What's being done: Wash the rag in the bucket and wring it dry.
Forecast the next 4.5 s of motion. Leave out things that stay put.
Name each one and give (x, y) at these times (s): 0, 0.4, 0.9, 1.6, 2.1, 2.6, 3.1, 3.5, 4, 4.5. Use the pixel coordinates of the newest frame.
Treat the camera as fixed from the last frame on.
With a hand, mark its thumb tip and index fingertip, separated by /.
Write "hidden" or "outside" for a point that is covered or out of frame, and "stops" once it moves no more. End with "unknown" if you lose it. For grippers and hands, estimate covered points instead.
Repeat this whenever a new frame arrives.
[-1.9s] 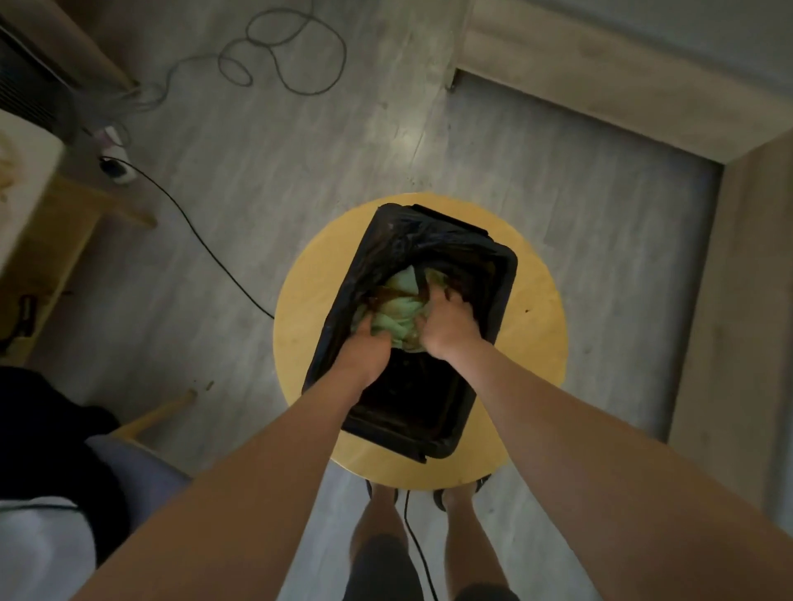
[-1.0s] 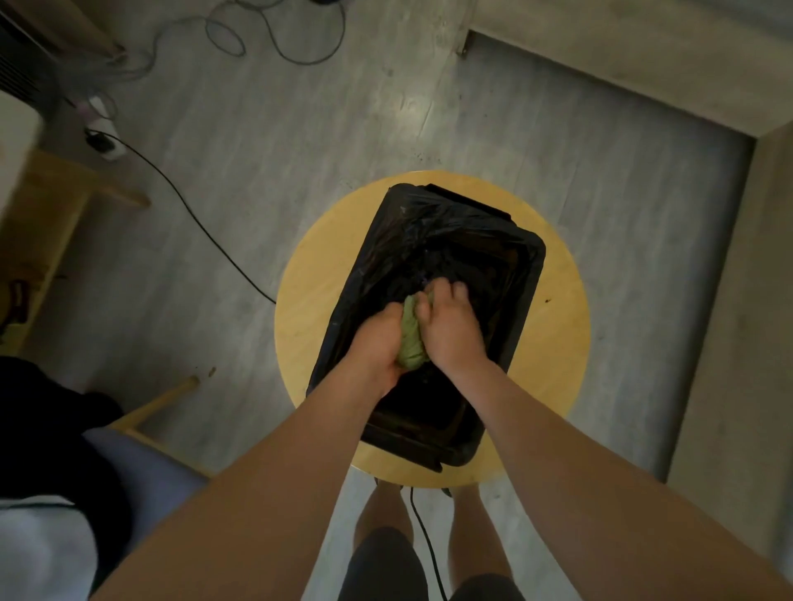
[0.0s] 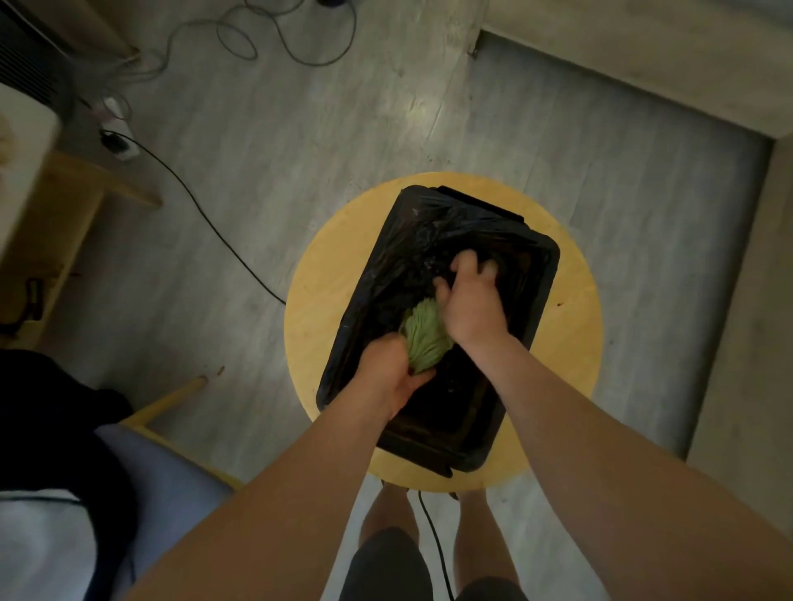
green rag: (425, 335) (422, 317) (404, 310) (416, 328) (418, 312) (415, 314) (418, 328) (417, 317) (418, 332) (414, 323)
left hand: (414, 338)/(425, 328) (398, 313)/(402, 319) (400, 301)/(429, 311) (405, 321)/(421, 319) (411, 320)/(427, 316) (401, 304)/(430, 317) (412, 326)/(430, 314) (411, 307)/(439, 320) (409, 324)/(429, 321) (411, 312)/(436, 322)
right hand: (440, 276)/(456, 271) (481, 280)/(481, 274) (403, 335)/(418, 357) (424, 294)/(438, 295) (413, 321)/(417, 354) (411, 318)/(411, 338) (443, 284)/(449, 296) (413, 319)/(411, 336) (438, 296)/(449, 293) (408, 326)/(416, 357)

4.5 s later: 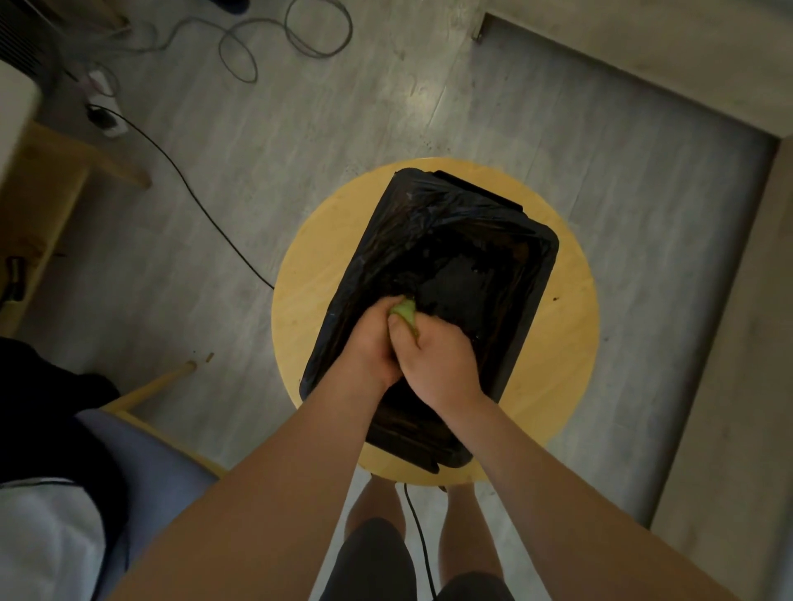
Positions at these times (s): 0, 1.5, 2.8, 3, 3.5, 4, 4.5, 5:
green rag: (405, 313) (411, 306) (407, 315) (402, 325) (416, 319) (441, 333) (450, 350) (456, 347)
left hand: (402, 302)/(428, 313) (395, 299)/(413, 301) (397, 317)/(409, 322) (406, 317)/(422, 309) (413, 355)/(404, 277) (440, 351)/(430, 313) (436, 376)/(457, 330) (438, 352)/(451, 301)
right hand: (398, 316)/(406, 349) (438, 283)/(455, 277) (393, 323)/(400, 357) (415, 294)/(424, 312) (418, 309)/(410, 320) (452, 303)/(441, 313) (479, 315)/(462, 310) (469, 329)/(431, 329)

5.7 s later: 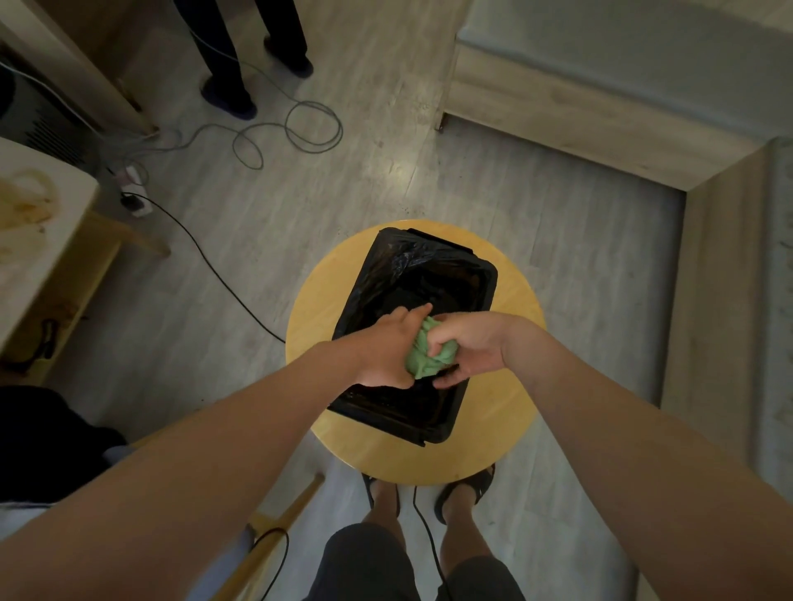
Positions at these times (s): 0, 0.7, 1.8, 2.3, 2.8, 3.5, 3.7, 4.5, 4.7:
green rag: (428, 351) hidden (416, 334) (425, 328) (434, 322) (421, 328) (419, 327) (425, 318) (431, 313)
left hand: (407, 382)/(429, 304) (403, 342)/(397, 355) (393, 337)/(401, 315) (398, 376)/(398, 355) (415, 349)/(437, 289) (394, 330)/(397, 332) (395, 334)/(398, 338) (399, 332)/(401, 338) (396, 342)/(397, 333)
right hand: (426, 356)/(405, 353) (418, 341)/(416, 327) (422, 365)/(430, 355) (431, 354)/(435, 342) (421, 355)/(434, 346) (424, 328)/(432, 322) (425, 321)/(433, 314) (446, 336)/(450, 321) (452, 330)/(460, 314)

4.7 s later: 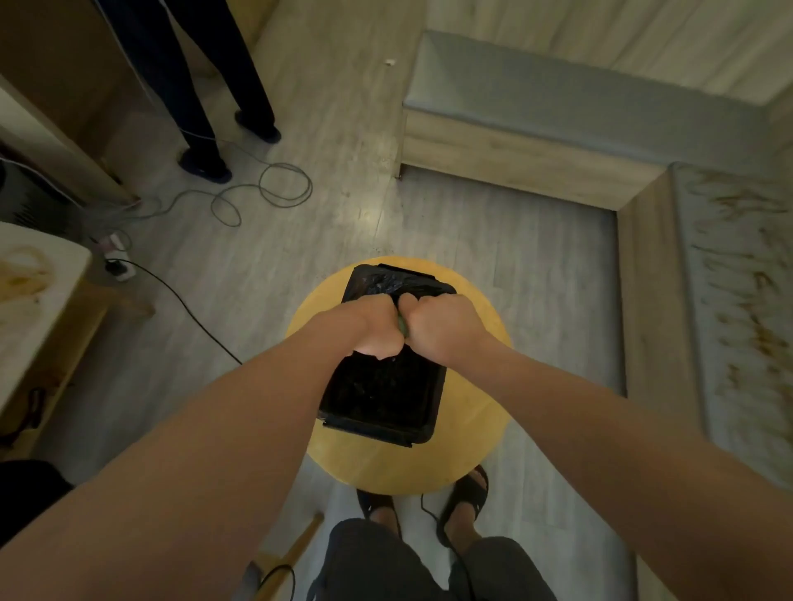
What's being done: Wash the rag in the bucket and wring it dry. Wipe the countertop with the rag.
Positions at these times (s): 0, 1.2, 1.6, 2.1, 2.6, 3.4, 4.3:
green rag: (401, 325) (414, 305) (585, 284) outside outside outside outside
left hand: (376, 350)/(376, 342) (401, 323)/(395, 284) (604, 268)/(564, 252) outside outside outside outside
right hand: (421, 338)/(424, 323) (411, 329)/(420, 299) (609, 277)/(592, 271) outside outside outside outside

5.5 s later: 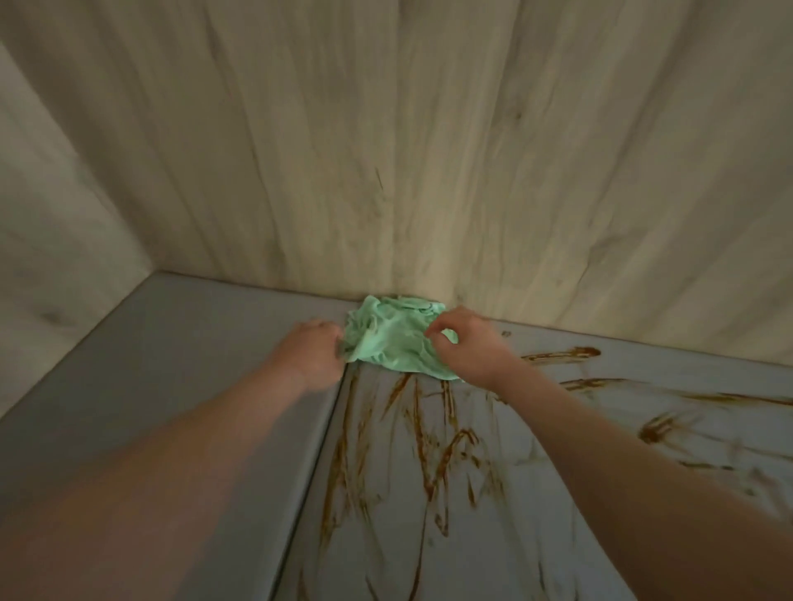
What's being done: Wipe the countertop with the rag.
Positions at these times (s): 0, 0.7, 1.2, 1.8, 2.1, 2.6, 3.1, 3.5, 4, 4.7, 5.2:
green rag: (400, 335) (387, 370) (390, 360) (350, 527) (349, 547) (400, 554) (499, 417) (465, 365) (505, 362) (588, 416) (567, 549)
left hand: (341, 356)/(336, 343) (327, 368)/(325, 337) (324, 374)/(325, 341) (278, 458)/(271, 421) (281, 464)/(272, 423) (292, 461)/(271, 424) (367, 437)/(353, 408) (411, 445)/(383, 364) (451, 428)/(391, 393) (440, 425)/(370, 382) (439, 426)/(388, 390)
right hand: (431, 334)/(423, 334) (348, 400)/(339, 363) (350, 380)/(350, 342) (304, 600)/(304, 490) outside/(307, 500) outside/(363, 514) (460, 434)/(481, 385) (425, 369)/(441, 332) (478, 367)/(491, 333) (556, 424)/(566, 382) outside/(541, 497)

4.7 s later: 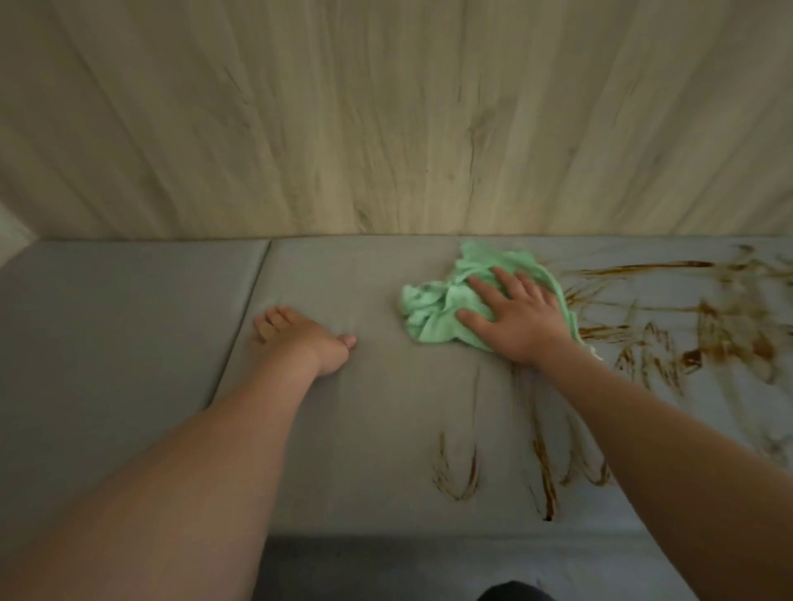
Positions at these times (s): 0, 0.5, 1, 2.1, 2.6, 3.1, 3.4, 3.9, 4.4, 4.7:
green rag: (492, 300) (464, 415) (572, 448) (616, 287) (678, 272) (712, 378) (744, 444) outside (719, 280) (696, 294)
left hand: (351, 337)/(274, 306) (349, 337)/(294, 311) (443, 342)/(431, 323) (523, 352)/(493, 303) (518, 353)/(491, 303) (522, 353)/(493, 304) (519, 361)/(490, 328) (692, 362)/(626, 314) (666, 365)/(628, 317) (666, 365)/(627, 316)
right hand: (460, 311)/(472, 275) (452, 463)/(440, 374) (552, 489)/(538, 396) (567, 271)/(599, 254) (645, 266)/(675, 258) (688, 386)/(694, 344) (683, 458)/(697, 397) outside (693, 259)/(717, 246) (668, 287)/(671, 260)

